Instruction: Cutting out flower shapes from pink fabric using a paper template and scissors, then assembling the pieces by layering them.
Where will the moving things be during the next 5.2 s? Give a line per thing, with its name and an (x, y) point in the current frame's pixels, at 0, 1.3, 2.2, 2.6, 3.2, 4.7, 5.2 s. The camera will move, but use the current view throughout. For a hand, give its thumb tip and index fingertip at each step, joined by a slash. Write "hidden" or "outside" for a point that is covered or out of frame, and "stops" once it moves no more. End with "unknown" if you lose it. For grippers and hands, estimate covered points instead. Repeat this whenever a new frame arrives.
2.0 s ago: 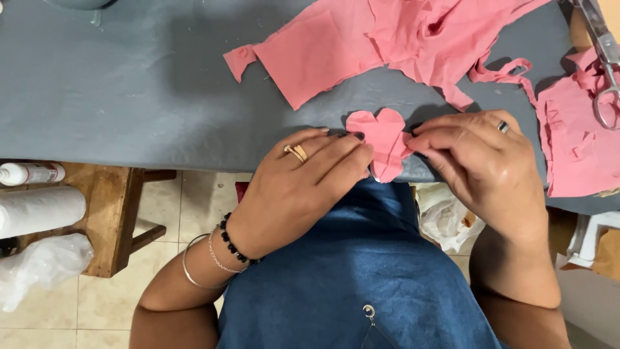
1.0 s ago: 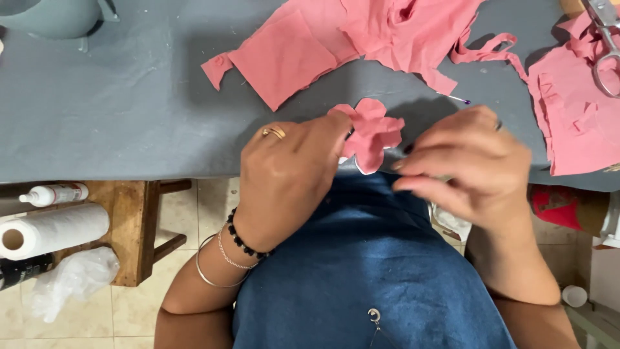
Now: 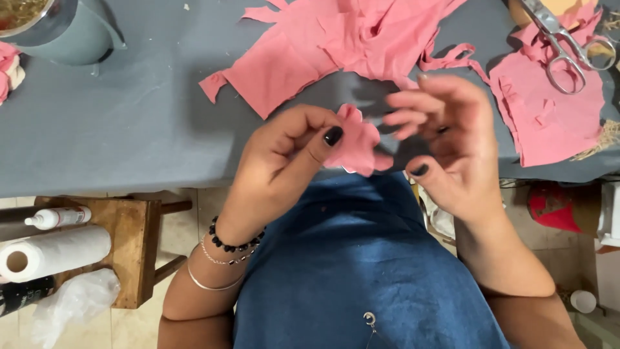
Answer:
pink fabric flower: (353, 145) (396, 169) (355, 122) (358, 125) (362, 128) (444, 206) (448, 189)
left hand: (331, 134)/(339, 138) (401, 156)/(405, 162) (373, 136)/(367, 138) (360, 146)/(355, 145) (357, 145)/(358, 140) (481, 209)/(473, 210) (466, 194)/(453, 179)
right hand: (406, 164)/(424, 96) (424, 160)/(419, 150) (414, 151)/(412, 145) (379, 149)/(388, 141) (405, 138)/(412, 140) (475, 216)/(486, 188) (483, 187)/(477, 182)

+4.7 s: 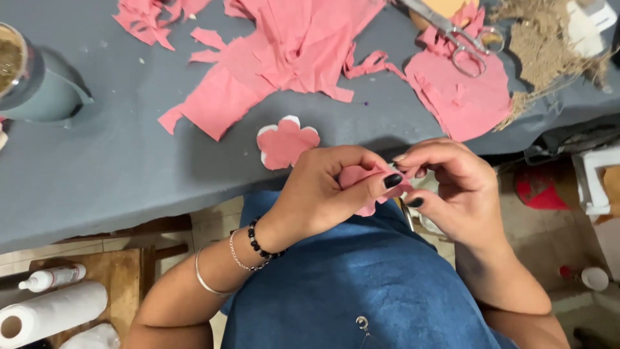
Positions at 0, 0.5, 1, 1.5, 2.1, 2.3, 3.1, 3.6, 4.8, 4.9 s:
pink fabric flower: (370, 184) (376, 170) (370, 166) (377, 165) (350, 148) (339, 141) (337, 137) (341, 153) (332, 150) (333, 151)
metal scissors: (446, 27) (446, 27) (446, 27) (446, 27) (445, 23) (450, 19) (403, 191) (385, 193) (383, 202) (383, 201)
left hand: (392, 178)/(393, 182) (379, 168)/(370, 159) (376, 167)/(375, 155) (381, 168)/(378, 167) (350, 142)/(326, 173) (339, 135)/(299, 164) (341, 139)/(302, 166) (349, 157)/(339, 162) (340, 151)/(311, 172) (339, 152)/(310, 172)
right hand: (401, 189)/(405, 164) (409, 165)/(406, 162) (399, 169)/(396, 163) (399, 163)/(403, 158) (473, 66)/(478, 26) (467, 52)/(490, 25) (405, 246)/(393, 216) (381, 244)/(386, 228) (379, 242)/(388, 234) (379, 241)/(388, 234)

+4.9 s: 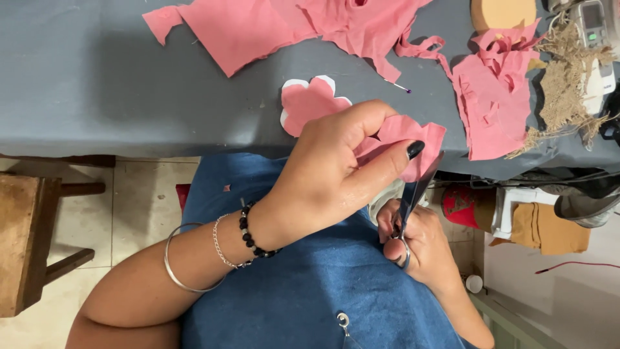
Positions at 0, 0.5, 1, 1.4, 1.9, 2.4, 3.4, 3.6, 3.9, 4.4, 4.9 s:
pink fabric flower: (403, 142) (408, 143) (403, 143) (409, 160) (411, 160) (409, 149) (405, 151) (405, 156) (403, 161) (400, 162) (398, 162)
metal scissors: (407, 206) (413, 203) (411, 203) (421, 203) (423, 208) (418, 205) (409, 204) stops
left hand: (407, 145)/(365, 159) (410, 148)/(383, 159) (415, 147)/(403, 154) (416, 163)/(402, 174) (418, 165)/(415, 159) (415, 155)/(404, 159) (416, 161)/(412, 155) (411, 164)/(415, 163) (409, 169)/(405, 169) (407, 172)/(408, 171) (406, 174)/(406, 173)
right hand: (399, 250)/(388, 237) (400, 250)/(395, 241) (399, 250)/(394, 244) (415, 256)/(396, 244) (419, 262)/(396, 248) (412, 260)/(396, 248) (398, 257)/(391, 246) stops

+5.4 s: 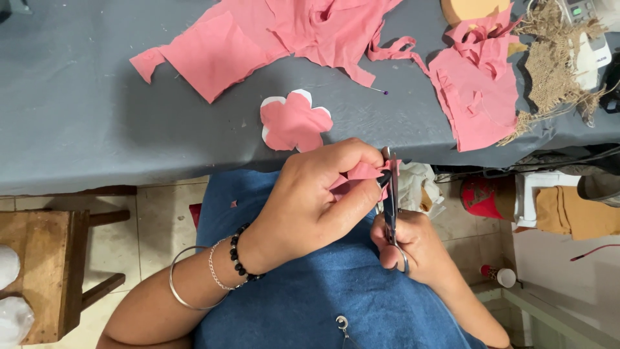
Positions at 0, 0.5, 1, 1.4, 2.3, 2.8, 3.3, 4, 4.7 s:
pink fabric flower: (363, 174) (361, 173) (360, 179) (367, 178) (362, 176) (359, 188) (316, 220) (198, 106) (307, 101)
metal scissors: (390, 207) (390, 209) (390, 209) (468, 138) (460, 54) stops
left hand: (375, 183)/(366, 185) (375, 185)/(371, 180) (374, 188)/(373, 184) (365, 175)/(386, 169) (365, 173)/(380, 129) (363, 173)/(370, 158) (315, 210)/(325, 201) (225, 133)/(229, 127) (325, 123)/(322, 119)
right hand: (392, 260)/(388, 249) (389, 259)/(387, 251) (391, 260)/(385, 251) (447, 174)/(458, 166) (382, 176)/(389, 167) (382, 188)/(383, 177) (393, 194)/(398, 187) (308, 162)/(304, 139) (333, 146)/(335, 144)

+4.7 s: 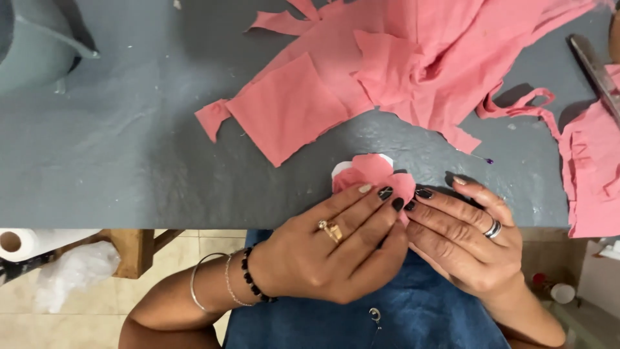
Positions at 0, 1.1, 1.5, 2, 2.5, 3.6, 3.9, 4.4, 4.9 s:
pink fabric flower: (383, 182) (384, 198) (372, 188) (368, 192) (374, 187) (357, 219) (341, 326) (263, 280) (178, 229)
left hand: (405, 249)/(401, 231) (361, 237)/(361, 232) (351, 231)/(360, 213) (340, 228)/(338, 221) (363, 242)/(358, 188) (358, 269)/(359, 259) (320, 307)/(339, 306) outside (195, 263)/(199, 244)
right hand: (403, 231)/(406, 228) (397, 273)/(421, 206) (362, 267)/(379, 210) (366, 246)/(379, 211) (375, 243)/(386, 212) (378, 252)/(378, 240) (377, 272)/(375, 271) (464, 190)/(465, 186) (401, 223)/(413, 217)

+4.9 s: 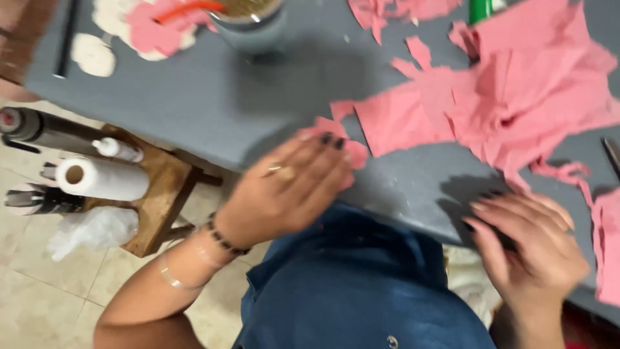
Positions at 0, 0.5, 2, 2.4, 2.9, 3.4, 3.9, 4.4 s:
pink fabric flower: (336, 145) (351, 161) (482, 208) (474, 203) (473, 203) (475, 201) (464, 197) (464, 195)
white paper flower template: hidden (374, 159) (350, 163) stops
left hand: (337, 172)/(342, 162) (336, 180)/(354, 179) (448, 198)/(466, 194) (455, 218)/(455, 196) (455, 196)/(453, 199) (464, 201)/(466, 207) (451, 234)/(465, 223) (443, 234)/(458, 225)
right hand: (468, 215)/(479, 212) (394, 210)/(394, 206) (495, 232)/(515, 218) (460, 236)/(468, 223) (474, 241)/(476, 220) (487, 212)/(484, 206) (475, 210)/(482, 208) (466, 210)/(465, 207)

